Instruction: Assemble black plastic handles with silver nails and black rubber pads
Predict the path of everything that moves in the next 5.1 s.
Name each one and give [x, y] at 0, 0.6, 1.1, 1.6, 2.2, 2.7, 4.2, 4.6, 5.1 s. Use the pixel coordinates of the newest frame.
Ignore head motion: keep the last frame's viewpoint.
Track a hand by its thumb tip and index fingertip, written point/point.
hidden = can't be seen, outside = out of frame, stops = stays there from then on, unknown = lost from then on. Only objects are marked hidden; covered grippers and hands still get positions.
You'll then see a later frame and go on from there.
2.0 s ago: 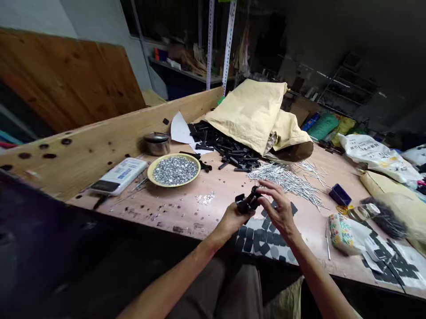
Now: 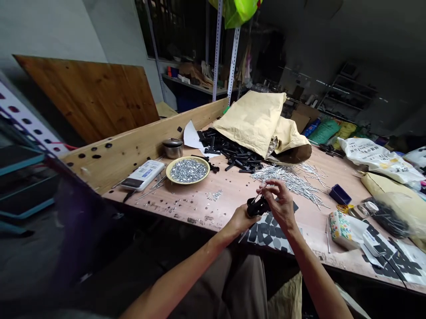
bunch of black plastic handles with nails: [257, 206] [259, 211] [260, 204] [267, 199] [282, 204] [285, 210] [279, 214] [276, 211] [253, 183]
black plastic handle with silver nail: hidden hidden hidden [258, 195] [247, 193] [243, 200] [239, 205] [247, 206] [231, 194]
left hand: [258, 218]/[256, 219] [260, 223]/[259, 222] [269, 206]/[266, 210] [272, 196]/[268, 201] [263, 199]/[258, 189] [254, 192]/[250, 206] [253, 197]/[252, 204] [261, 205]/[261, 205] [241, 182]/[240, 189]
right hand: [263, 190]/[266, 184] [263, 196]/[265, 191] [270, 208]/[259, 209] [265, 202]/[261, 200] [270, 205]/[270, 205] [273, 210]/[277, 209] [266, 214]/[269, 216] [263, 216]/[265, 216] [248, 190]/[249, 187]

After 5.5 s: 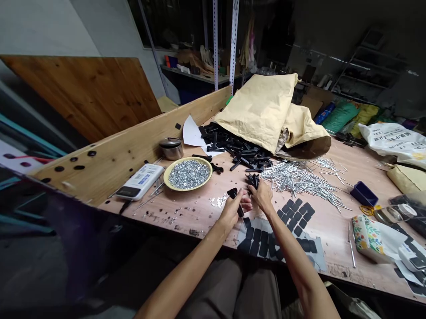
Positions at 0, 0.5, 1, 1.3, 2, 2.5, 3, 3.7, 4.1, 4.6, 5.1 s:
black plastic handle with silver nail: [236, 199] [233, 202] [231, 232] [229, 255] [207, 235] [213, 242] [237, 258] [248, 267] [248, 271] [236, 275] [237, 273]
left hand: [245, 185]/[246, 193] [236, 184]/[242, 190] [270, 268]/[271, 255] [239, 252]/[239, 257] [210, 233]/[216, 223] [221, 232]/[227, 223] [245, 254]/[250, 239] [251, 272]/[255, 256] [249, 273]/[255, 266] [232, 280]/[240, 275] [234, 276]/[242, 270]
right hand: [250, 187]/[256, 184] [254, 202]/[250, 200] [274, 246]/[272, 249] [248, 237]/[245, 231] [227, 197]/[226, 199] [235, 211]/[237, 209] [251, 240]/[255, 237] [255, 261]/[252, 256] [255, 267]/[252, 266] [241, 272]/[239, 275] [242, 269]/[238, 270]

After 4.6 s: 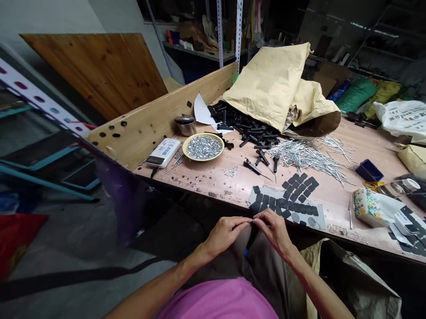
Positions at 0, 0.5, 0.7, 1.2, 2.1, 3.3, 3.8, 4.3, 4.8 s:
black plastic handle with silver nail: [250, 222] [251, 220] [253, 218] [262, 214] [291, 202] [309, 193] [306, 192] [306, 192] [301, 195]
left hand: [248, 224]/[253, 223] [249, 222]/[255, 220] [249, 222]/[256, 219] [261, 216]/[262, 215] [297, 196]/[294, 195] [256, 191]/[255, 184] [264, 187]/[262, 182] [278, 170]/[271, 169] [282, 169]/[277, 170]
right hand: [255, 219]/[252, 222] [255, 216]/[252, 219] [257, 215]/[255, 219] [275, 207]/[272, 218] [294, 203]/[292, 207] [309, 189]/[305, 193] [305, 189]/[304, 193] [307, 188]/[304, 191] [300, 194]/[299, 197]

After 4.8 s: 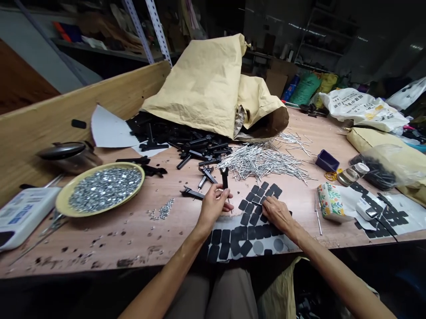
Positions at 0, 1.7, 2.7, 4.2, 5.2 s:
black plastic handle with silver nail: [225, 180] hidden [116, 263] [191, 265] [212, 279]
right hand: [263, 206]/[263, 210] [215, 233]/[212, 231] [169, 207]/[168, 208] [207, 253]/[202, 250] [216, 276]/[220, 275]

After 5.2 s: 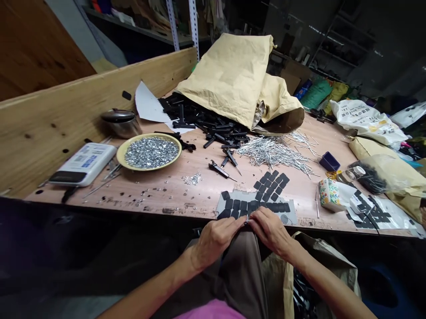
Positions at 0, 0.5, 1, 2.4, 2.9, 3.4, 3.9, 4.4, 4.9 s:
black plastic handle with silver nail: [245, 223] [247, 215] [253, 218] [253, 210] [253, 217] [253, 215] [253, 216] [258, 219] [259, 219]
left hand: [239, 225]/[246, 220] [245, 217]/[253, 211] [253, 219]/[259, 221] [251, 212]/[256, 212] [257, 216]/[259, 223] [251, 217]/[257, 215] [252, 217]/[258, 218] [258, 221]/[264, 224] [264, 220]/[262, 231]
right hand: [249, 221]/[248, 224] [255, 212]/[248, 213] [259, 216]/[251, 214] [262, 207]/[254, 204] [261, 214]/[255, 213] [259, 214]/[255, 215] [260, 215]/[256, 217] [264, 219]/[259, 217] [265, 218]/[258, 217]

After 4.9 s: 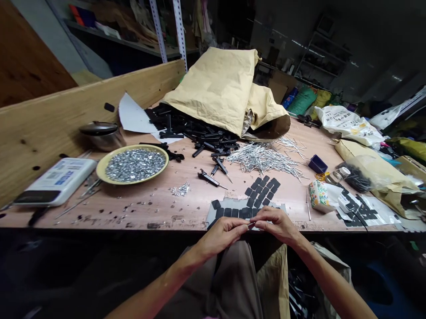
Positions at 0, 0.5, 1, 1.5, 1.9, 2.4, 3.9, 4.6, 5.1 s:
black plastic handle with silver nail: [249, 225] [249, 222] [252, 228] [252, 225] [243, 223] [258, 215] [270, 200] [293, 211] hidden
left hand: [252, 226]/[253, 237] [252, 223]/[253, 229] [252, 229]/[259, 232] [252, 226]/[258, 229] [252, 214]/[252, 216] [255, 210]/[255, 205] [222, 209]/[227, 198] [216, 198]/[224, 191] [219, 182]/[222, 185]
right hand: [254, 224]/[248, 224] [256, 221]/[249, 221] [256, 221]/[258, 231] [256, 221]/[254, 224] [263, 213]/[261, 221] [262, 210]/[260, 214] [267, 200]/[267, 205] [289, 212]/[288, 216] [268, 225]/[263, 223]

